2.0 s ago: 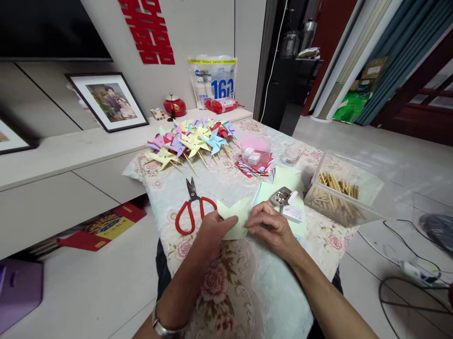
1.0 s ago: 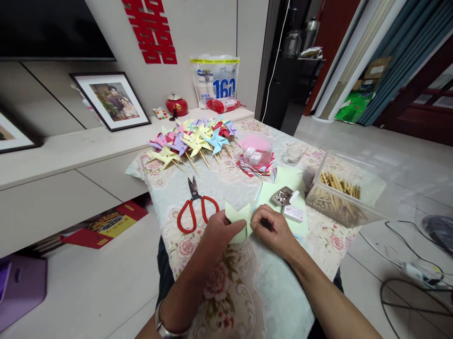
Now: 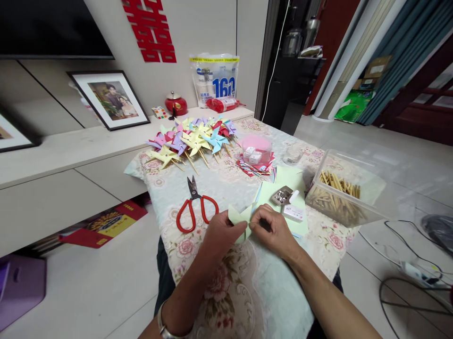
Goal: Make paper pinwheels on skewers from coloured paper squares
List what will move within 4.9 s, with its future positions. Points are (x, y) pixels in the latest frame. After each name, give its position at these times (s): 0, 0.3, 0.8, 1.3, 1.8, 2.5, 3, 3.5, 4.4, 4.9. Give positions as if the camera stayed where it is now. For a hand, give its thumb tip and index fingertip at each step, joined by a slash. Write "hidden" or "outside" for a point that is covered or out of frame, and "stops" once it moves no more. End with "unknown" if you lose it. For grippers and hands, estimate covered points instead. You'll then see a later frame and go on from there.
light green paper pinwheel: (241, 222) (241, 222) (242, 228) (248, 231) (249, 232) (249, 221) (248, 223) (247, 223) (236, 219) (239, 221)
left hand: (250, 223)/(246, 224) (249, 224)/(246, 225) (245, 234)/(246, 235) (243, 234)/(248, 236) (247, 233)/(251, 233) (255, 221)/(252, 220) (251, 223)/(248, 224) (252, 223)/(251, 215) (240, 217)/(242, 213) (246, 220)/(245, 218)
right hand: (252, 222)/(256, 230) (251, 222)/(255, 230) (256, 223)/(253, 196) (249, 235)/(243, 203) (250, 236)/(244, 202) (253, 223)/(253, 195) (252, 224)/(250, 199) (252, 222)/(250, 198) (247, 231)/(243, 230) (248, 228)/(249, 234)

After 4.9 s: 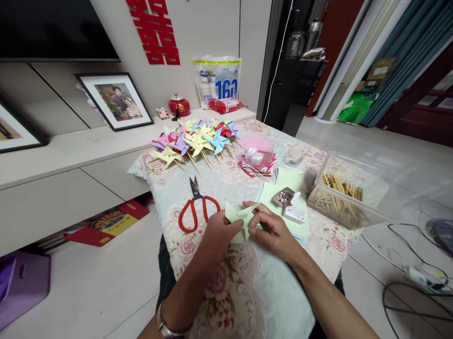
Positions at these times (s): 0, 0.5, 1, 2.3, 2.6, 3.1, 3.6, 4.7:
light green paper pinwheel: (241, 221) (241, 223) (242, 224) (241, 195) (249, 197) (248, 197) (248, 196) (242, 198)
left hand: (248, 221)/(247, 219) (249, 222)/(248, 221) (248, 222)/(247, 221) (244, 197)/(241, 197) (252, 195)/(250, 192) (253, 195)/(251, 192) (251, 194)/(251, 191) (244, 196)/(242, 195)
right hand: (249, 228)/(250, 234) (252, 226)/(254, 232) (254, 227)/(255, 231) (264, 214)/(261, 212) (285, 199)/(280, 202) (286, 198)/(283, 202) (285, 197)/(284, 201) (251, 210)/(251, 212)

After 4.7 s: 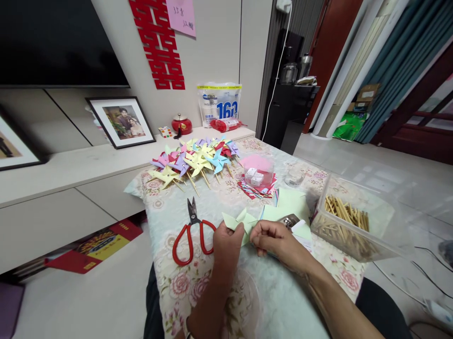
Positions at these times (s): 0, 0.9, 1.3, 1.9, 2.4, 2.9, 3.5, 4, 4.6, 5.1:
light green paper pinwheel: (242, 224) (242, 225) (242, 225) (248, 228) (252, 231) stops
left hand: (244, 223)/(242, 221) (246, 225)/(244, 225) (246, 226)/(243, 227) (253, 226)/(249, 221) (259, 231)/(255, 227) (260, 234)/(256, 233) (260, 234)/(256, 229) stops
right hand: (252, 241)/(252, 243) (252, 237)/(251, 236) (248, 232)/(248, 240) (261, 231)/(259, 237) (258, 234)/(258, 240) stops

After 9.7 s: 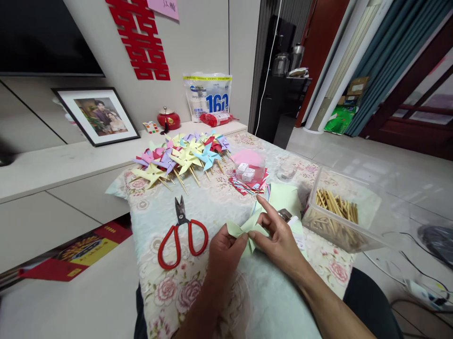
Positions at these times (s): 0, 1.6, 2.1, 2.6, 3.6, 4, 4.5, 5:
light green paper pinwheel: (248, 230) hidden hidden hidden (256, 266) (255, 267) (254, 277) (252, 292)
thin wooden skewer: hidden hidden hidden hidden (239, 198) (241, 198) (235, 211) (228, 210)

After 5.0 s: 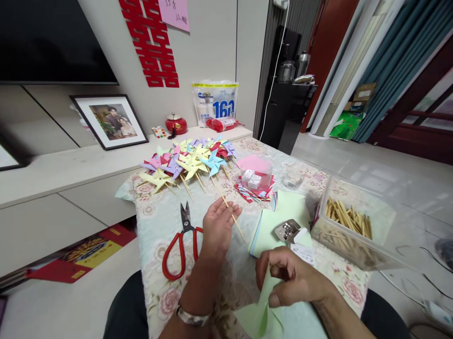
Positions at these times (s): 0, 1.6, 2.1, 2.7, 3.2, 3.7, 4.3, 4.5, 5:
light green paper pinwheel: (262, 313) hidden hidden (271, 302) (264, 282) (251, 241) (259, 233) (262, 231) (266, 232)
thin wooden skewer: (234, 218) (235, 208) stops
wooden skewer: hidden hidden hidden (280, 166) (245, 212) (246, 209) (251, 213) (257, 214) (264, 218)
left hand: (234, 207)/(225, 199) (351, 227)/(358, 221) (361, 231)/(360, 220) (289, 180)/(290, 168) (249, 215)/(247, 203) (248, 215)/(248, 204) (252, 218)/(252, 206) (254, 224)/(257, 210) (255, 231)/(261, 215)

